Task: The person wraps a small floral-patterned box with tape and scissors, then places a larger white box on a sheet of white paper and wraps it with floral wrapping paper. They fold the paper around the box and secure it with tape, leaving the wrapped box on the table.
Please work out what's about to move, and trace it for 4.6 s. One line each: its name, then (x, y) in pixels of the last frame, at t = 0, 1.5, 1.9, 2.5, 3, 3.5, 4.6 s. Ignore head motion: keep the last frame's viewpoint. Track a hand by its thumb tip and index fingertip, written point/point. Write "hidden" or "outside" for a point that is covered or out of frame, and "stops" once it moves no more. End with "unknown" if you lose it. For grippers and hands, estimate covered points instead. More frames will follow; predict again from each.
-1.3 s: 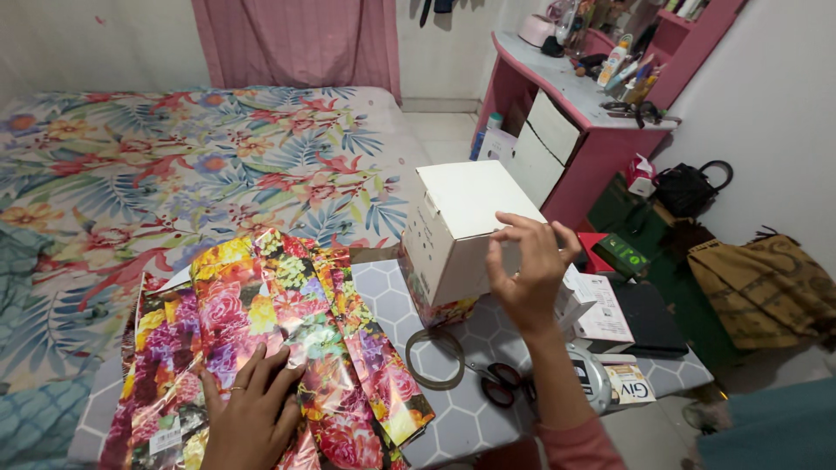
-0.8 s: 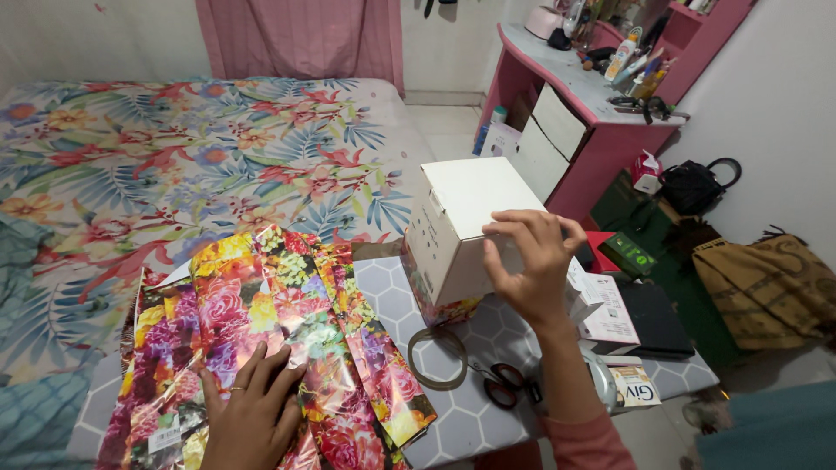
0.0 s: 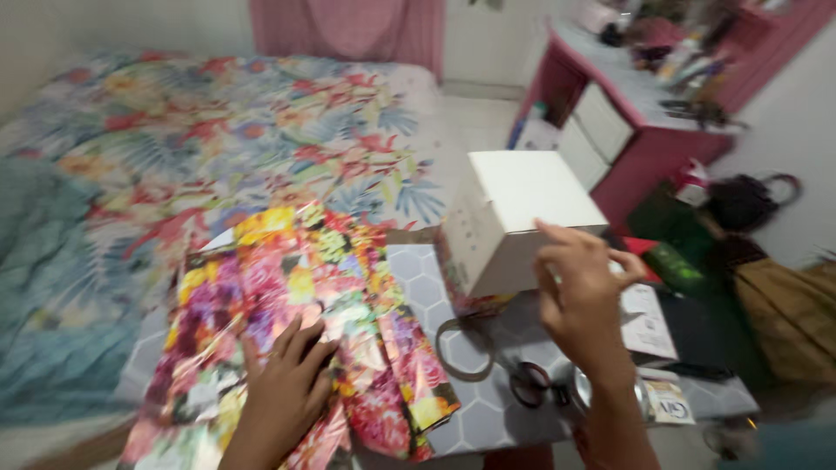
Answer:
box in floral wrapping paper: (308, 320) (322, 333) stops
piece of clear tape: (542, 253) (354, 387) (354, 392) (357, 408) (353, 394) (349, 388) hidden
left hand: (326, 372)/(331, 344) (350, 467)/(351, 436) (340, 463)/(351, 435) (383, 469)/(360, 420) outside/(363, 426) outside/(369, 430) outside/(369, 436)
right hand: (543, 272)/(542, 263) (365, 399)/(371, 366) (364, 402)/(373, 373) (363, 412)/(372, 376) (358, 391)/(359, 383) (357, 388)/(360, 383) (339, 381)/(366, 345)

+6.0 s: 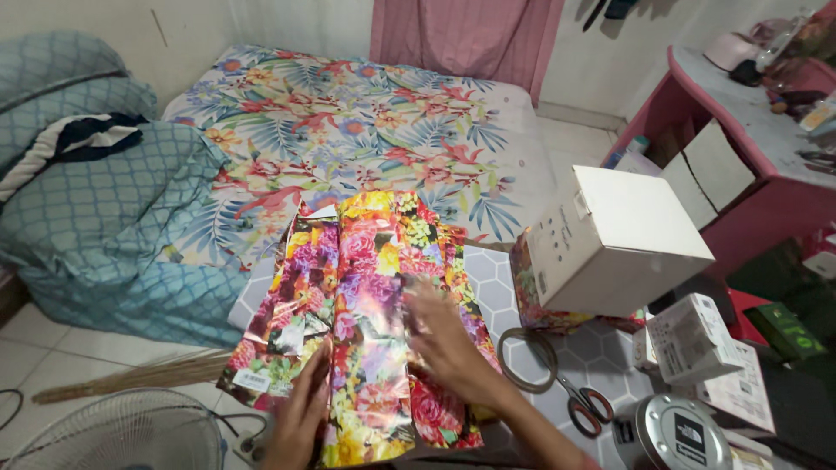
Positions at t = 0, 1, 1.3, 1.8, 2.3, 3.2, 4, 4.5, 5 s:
box in floral wrapping paper: (392, 320) (400, 311) (400, 302) (403, 291) (396, 280) stops
left hand: (317, 391)/(323, 363) (400, 428)/(391, 377) (411, 423)/(415, 393) (408, 414)/(411, 393) (379, 399)/(393, 368) (415, 384)/(394, 346) (435, 377)/(441, 324) (424, 378)/(439, 324) (426, 378)/(441, 324)
right hand: (417, 332)/(423, 285) (460, 432)/(485, 348) (472, 405)/(452, 374) (461, 402)/(447, 379) (454, 387)/(447, 369) (437, 370)/(441, 339) (440, 373)/(444, 340) (465, 377)/(483, 338) (458, 387)/(483, 354)

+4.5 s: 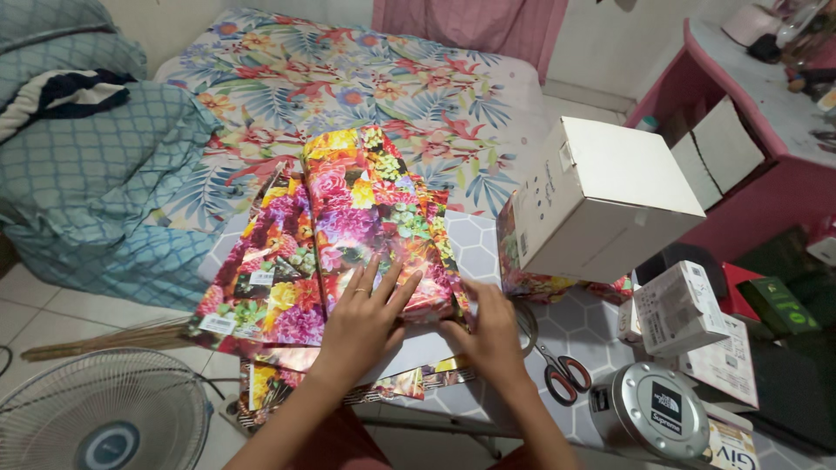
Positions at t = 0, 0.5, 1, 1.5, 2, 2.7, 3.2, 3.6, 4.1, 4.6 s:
left hand: (402, 326)/(417, 271) (403, 326)/(419, 270) (418, 330)/(417, 269) (414, 325)/(418, 269) (413, 323)/(419, 269) (413, 323)/(420, 269) (410, 336)/(429, 275) (424, 329)/(431, 309) (423, 322)/(427, 312) (421, 344)/(428, 337)
right hand: (443, 326)/(462, 289) (435, 336)/(462, 306) (437, 317)/(455, 306) (460, 323)/(467, 320) (452, 314)/(458, 313) (457, 335)/(473, 325) (458, 336)/(467, 304) (478, 339)/(484, 328) (447, 345)/(454, 334) (467, 342)/(468, 332)

